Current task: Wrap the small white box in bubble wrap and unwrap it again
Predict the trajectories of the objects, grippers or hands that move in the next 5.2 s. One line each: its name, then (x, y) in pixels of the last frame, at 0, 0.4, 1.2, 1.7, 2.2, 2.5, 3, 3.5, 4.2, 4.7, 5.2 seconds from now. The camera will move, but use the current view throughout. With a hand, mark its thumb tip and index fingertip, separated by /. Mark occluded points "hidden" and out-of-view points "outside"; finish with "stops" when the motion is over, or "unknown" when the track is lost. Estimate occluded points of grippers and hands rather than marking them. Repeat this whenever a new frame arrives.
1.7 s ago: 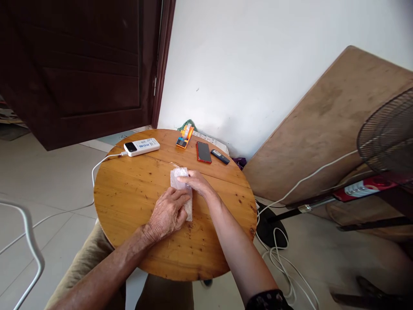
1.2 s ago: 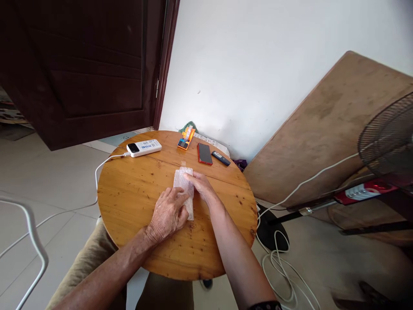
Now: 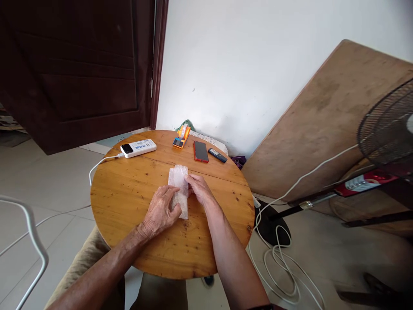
bubble wrap sheet: (179, 189) (179, 190) (180, 188) (181, 192) (178, 201) (178, 209) (178, 210) (182, 205) (181, 199) stops
left hand: (176, 204)/(180, 190) (175, 204)/(180, 187) (175, 204)/(183, 196) (174, 202)/(175, 193) (179, 202)/(176, 191) (176, 207)/(172, 200) (169, 213)/(177, 199) (181, 196)/(177, 201) (182, 203)/(182, 188) (183, 204)/(180, 181) (183, 205)/(181, 183)
right hand: (182, 175)/(185, 182) (184, 173)/(184, 182) (184, 176)/(185, 177) (185, 186)/(187, 185) (184, 199)/(184, 199) (187, 214)/(183, 212) (187, 214)/(180, 215) (185, 193)/(186, 196) (182, 202)/(186, 186) (184, 202)/(184, 195) (183, 200)/(182, 199)

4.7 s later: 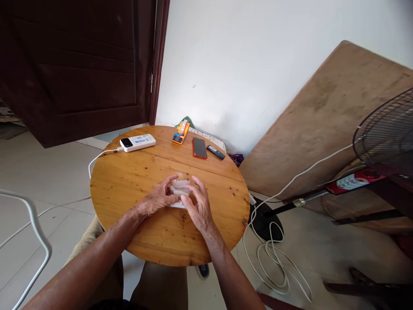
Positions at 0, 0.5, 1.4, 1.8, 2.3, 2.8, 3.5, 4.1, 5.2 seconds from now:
small white box: hidden hidden (181, 201) (181, 201) (180, 196) (179, 195) (178, 193) stops
left hand: (182, 197)/(179, 176) (181, 198)/(180, 177) (181, 198)/(181, 177) (182, 198)/(180, 174) (181, 193)/(178, 172) (180, 187)/(177, 174) (175, 192)/(177, 176) (175, 191)/(178, 176) (170, 188)/(171, 173)
right hand: (183, 196)/(183, 189) (182, 194)/(181, 192) (185, 196)/(188, 181) (184, 191)/(187, 178) (186, 180)/(189, 172) (186, 185)/(183, 178) (185, 190)/(177, 187) (186, 199)/(187, 174) (184, 201)/(186, 174)

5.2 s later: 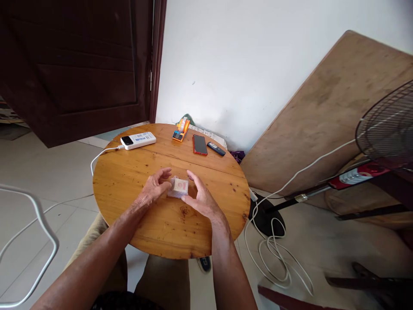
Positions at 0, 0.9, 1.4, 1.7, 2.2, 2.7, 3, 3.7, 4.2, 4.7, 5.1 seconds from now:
bubble wrap sheet: (179, 188) (179, 185) (179, 187) (179, 187) (179, 186) (183, 185) (185, 184) stops
left hand: (170, 184)/(172, 170) (173, 184)/(173, 170) (170, 180)/(169, 171) (166, 178)/(167, 172) (173, 182)/(174, 177) (183, 198)/(176, 168) (187, 202)/(179, 167) (184, 193)/(182, 177) (182, 193)/(181, 175) (175, 180)/(171, 171) (174, 186)/(174, 181)
right hand: (184, 197)/(186, 171) (183, 192)/(180, 179) (194, 181)/(190, 178) (187, 187)/(183, 182) (186, 182)/(180, 184) (192, 170)/(189, 172) (195, 159)/(192, 160) (195, 154)/(196, 154) (195, 172)/(192, 174) unknown

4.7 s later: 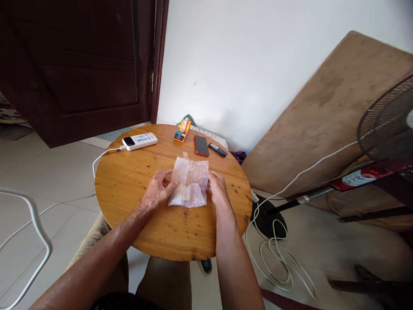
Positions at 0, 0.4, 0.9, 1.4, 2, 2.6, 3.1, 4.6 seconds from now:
bubble wrap sheet: (189, 183) (187, 183) (184, 181) (183, 182) (181, 193) stops
small white box: (184, 192) (184, 192) (184, 192) (184, 192) (183, 188) (223, 190) (223, 190) (210, 175)
left hand: (177, 182)/(173, 173) (176, 187)/(176, 183) (159, 176)/(161, 176) (165, 172)/(170, 174) (175, 197)/(179, 175) (184, 214)/(183, 192) (182, 205)/(181, 190) (183, 210)/(183, 193)

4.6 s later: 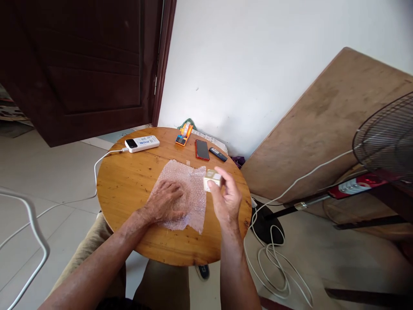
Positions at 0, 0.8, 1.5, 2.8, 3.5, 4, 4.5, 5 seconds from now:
bubble wrap sheet: (181, 195) (181, 197) (181, 197) (184, 185) stops
small white box: (212, 180) (186, 193) (182, 194) (185, 194) (185, 194) hidden hidden hidden
left hand: (183, 213)/(184, 196) (165, 188)/(175, 179) (165, 188)/(176, 181) (181, 190)/(180, 193) (179, 192)/(178, 193) (179, 190)/(180, 189) (156, 185)/(152, 181) (165, 187)/(158, 176)
right hand: (209, 181)/(213, 170) (186, 200)/(186, 185) (183, 202)/(183, 183) (193, 190)/(194, 196) (196, 191)/(198, 196) (181, 205)/(177, 195) (174, 204)/(172, 190) (177, 201)/(173, 196)

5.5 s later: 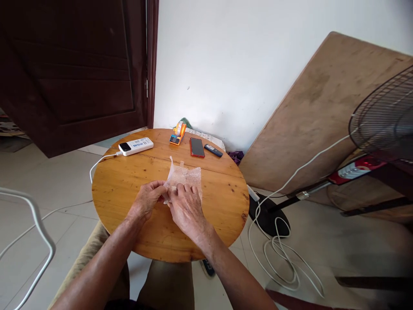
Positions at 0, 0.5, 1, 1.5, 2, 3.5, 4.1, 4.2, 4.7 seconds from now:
left hand: (169, 189)/(170, 190) (169, 200)/(177, 200) (171, 200)/(177, 199) (173, 200)/(180, 197) (175, 200)/(181, 196) (176, 197)/(180, 190) (174, 198)/(178, 192) (175, 199)/(179, 194) (175, 200)/(181, 194)
right hand: (173, 200)/(170, 194) (195, 199)/(188, 191) (194, 195)/(205, 183) (191, 196)/(192, 194) (188, 191)/(191, 191) (186, 188)/(184, 170) (185, 196)/(176, 192) (184, 197)/(175, 193) (188, 193)/(181, 192)

